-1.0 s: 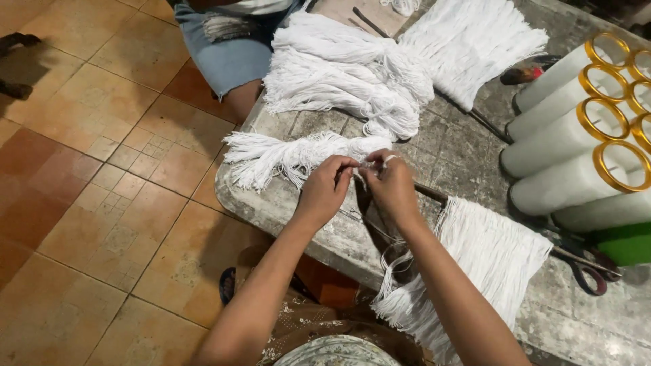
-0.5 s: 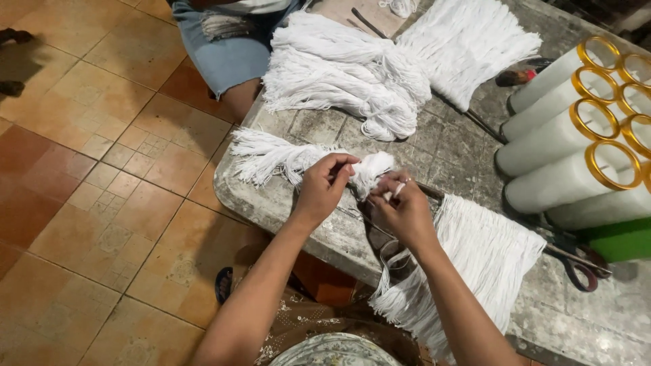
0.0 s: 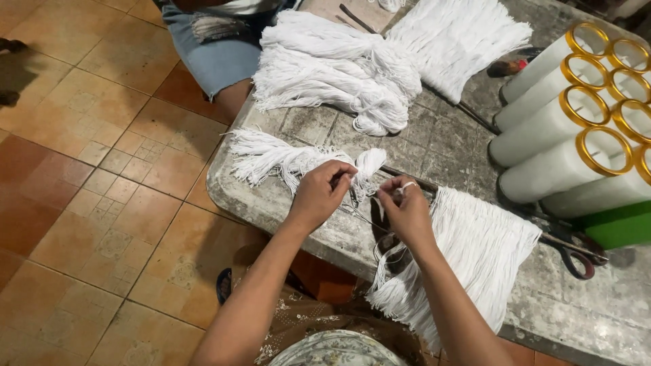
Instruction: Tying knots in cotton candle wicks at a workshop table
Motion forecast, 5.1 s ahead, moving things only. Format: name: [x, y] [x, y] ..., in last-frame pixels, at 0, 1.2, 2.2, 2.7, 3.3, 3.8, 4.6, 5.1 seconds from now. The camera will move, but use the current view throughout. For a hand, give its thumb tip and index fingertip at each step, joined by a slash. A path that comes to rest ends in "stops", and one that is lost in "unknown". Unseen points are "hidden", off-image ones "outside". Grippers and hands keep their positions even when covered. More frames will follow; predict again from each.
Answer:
single white cotton wick strand: [368, 194] [356, 304] [387, 209] [387, 211] [389, 237] [385, 228] [395, 252] [415, 240]
left hand: [348, 177]/[354, 175] [375, 176]/[389, 163] [307, 206]/[306, 202] [314, 211]/[306, 207] [398, 246]/[400, 204] [351, 216]/[349, 212] [413, 252]/[411, 250] [417, 267]/[419, 263]
right hand: [375, 197]/[378, 191] [435, 265]/[439, 259] [475, 204]/[475, 199] [517, 197]/[499, 198] [380, 235]/[385, 227] [427, 235]/[436, 220] [423, 264]/[425, 258] [427, 237]/[428, 233]

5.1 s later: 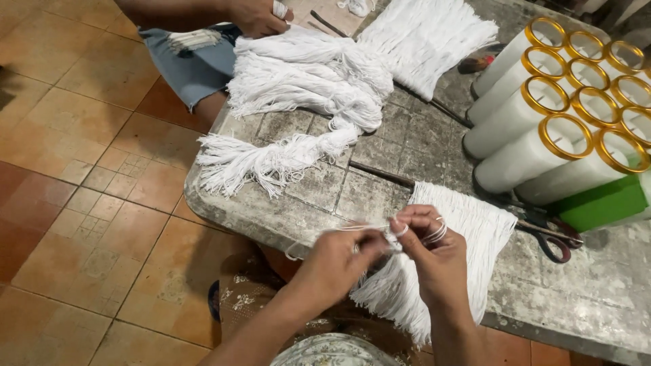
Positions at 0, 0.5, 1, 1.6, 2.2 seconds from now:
left hand: [387, 258]/[390, 254] [379, 223]/[374, 224] [380, 224]/[378, 221] [359, 213]/[360, 217] [374, 221]/[371, 226]
right hand: [396, 228]/[396, 224] [387, 236]/[390, 234] [389, 230]/[390, 230] [389, 230]/[387, 237] [375, 233]/[372, 222]

